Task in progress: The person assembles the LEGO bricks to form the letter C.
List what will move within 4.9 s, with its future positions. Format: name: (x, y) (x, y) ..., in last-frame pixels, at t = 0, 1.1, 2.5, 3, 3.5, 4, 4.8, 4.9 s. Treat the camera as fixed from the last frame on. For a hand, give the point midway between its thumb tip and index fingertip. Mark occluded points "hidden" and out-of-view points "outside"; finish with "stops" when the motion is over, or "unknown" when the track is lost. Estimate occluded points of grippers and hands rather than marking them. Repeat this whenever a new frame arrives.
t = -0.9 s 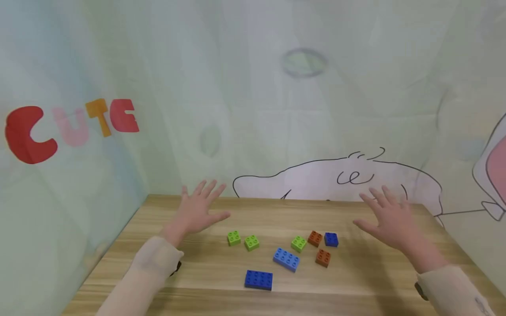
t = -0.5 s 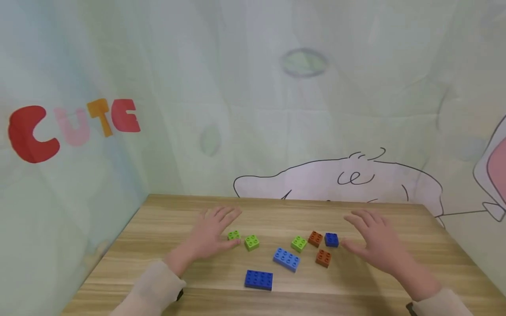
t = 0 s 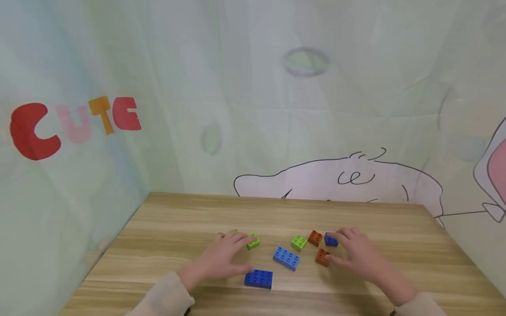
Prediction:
long dark blue brick: (259, 279) (259, 280) (271, 286) (276, 287) stops
orange square brick: (323, 257) (322, 256) (294, 275) (291, 280) stops
left hand: (247, 251) (249, 274) (261, 285) (264, 286) stops
right hand: (316, 244) (310, 258) (281, 275) (277, 279) stops

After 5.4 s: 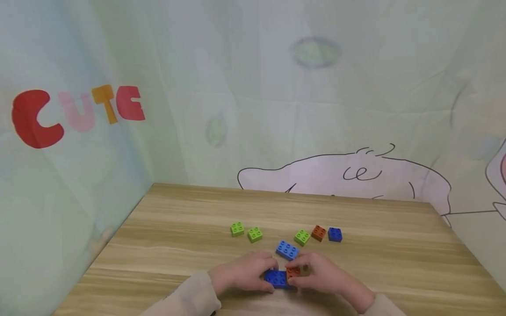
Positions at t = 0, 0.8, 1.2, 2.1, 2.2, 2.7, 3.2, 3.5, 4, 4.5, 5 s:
lime green square brick: (255, 234) (255, 234) (255, 234) (256, 234) (256, 234) (262, 241) (267, 265) (268, 271) (270, 274) stops
left hand: (267, 278) (265, 272) (254, 233) (250, 234) (250, 234) (255, 240) (260, 263) (261, 268) (263, 273) stops

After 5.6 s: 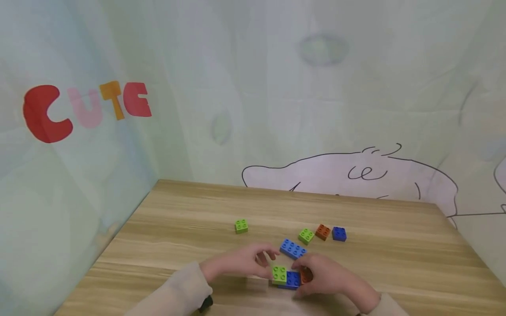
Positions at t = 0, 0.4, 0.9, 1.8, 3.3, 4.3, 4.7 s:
lime green square brick: (241, 226) (241, 226) (241, 226) (242, 227) (279, 268) stops
left hand: (267, 261) (244, 224) (235, 217) (234, 225) (272, 269) stops
right hand: (282, 279) (274, 273) (271, 275) (271, 277) stops

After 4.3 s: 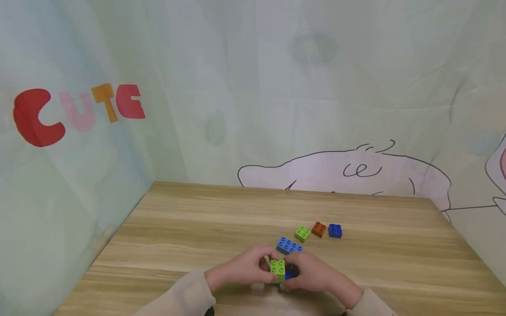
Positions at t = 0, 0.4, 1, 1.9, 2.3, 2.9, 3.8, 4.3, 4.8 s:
right hand: (270, 277) (271, 277) (269, 269) (270, 268) (274, 264) (291, 227) (290, 230) stops

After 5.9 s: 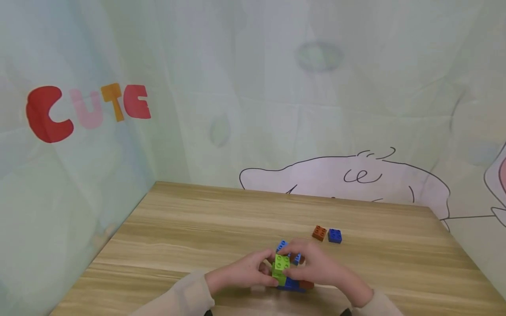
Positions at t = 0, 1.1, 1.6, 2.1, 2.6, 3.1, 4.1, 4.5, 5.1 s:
right hand: (270, 262) (268, 265) (270, 266) (269, 265) (277, 255) (302, 229) (323, 227) (322, 232) (323, 234)

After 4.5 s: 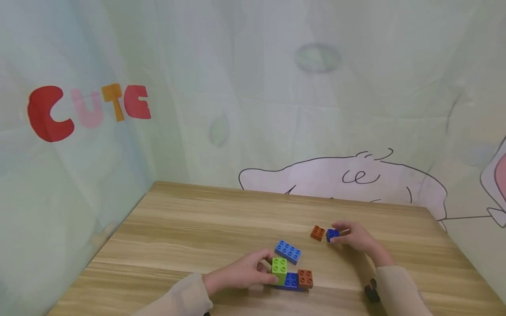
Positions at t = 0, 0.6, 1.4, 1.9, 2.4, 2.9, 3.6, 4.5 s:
dark blue square brick: (333, 235) (334, 236) (303, 241) (289, 256) (282, 262) stops
right hand: (321, 232) (321, 234) (291, 238) (275, 253) (269, 258) stops

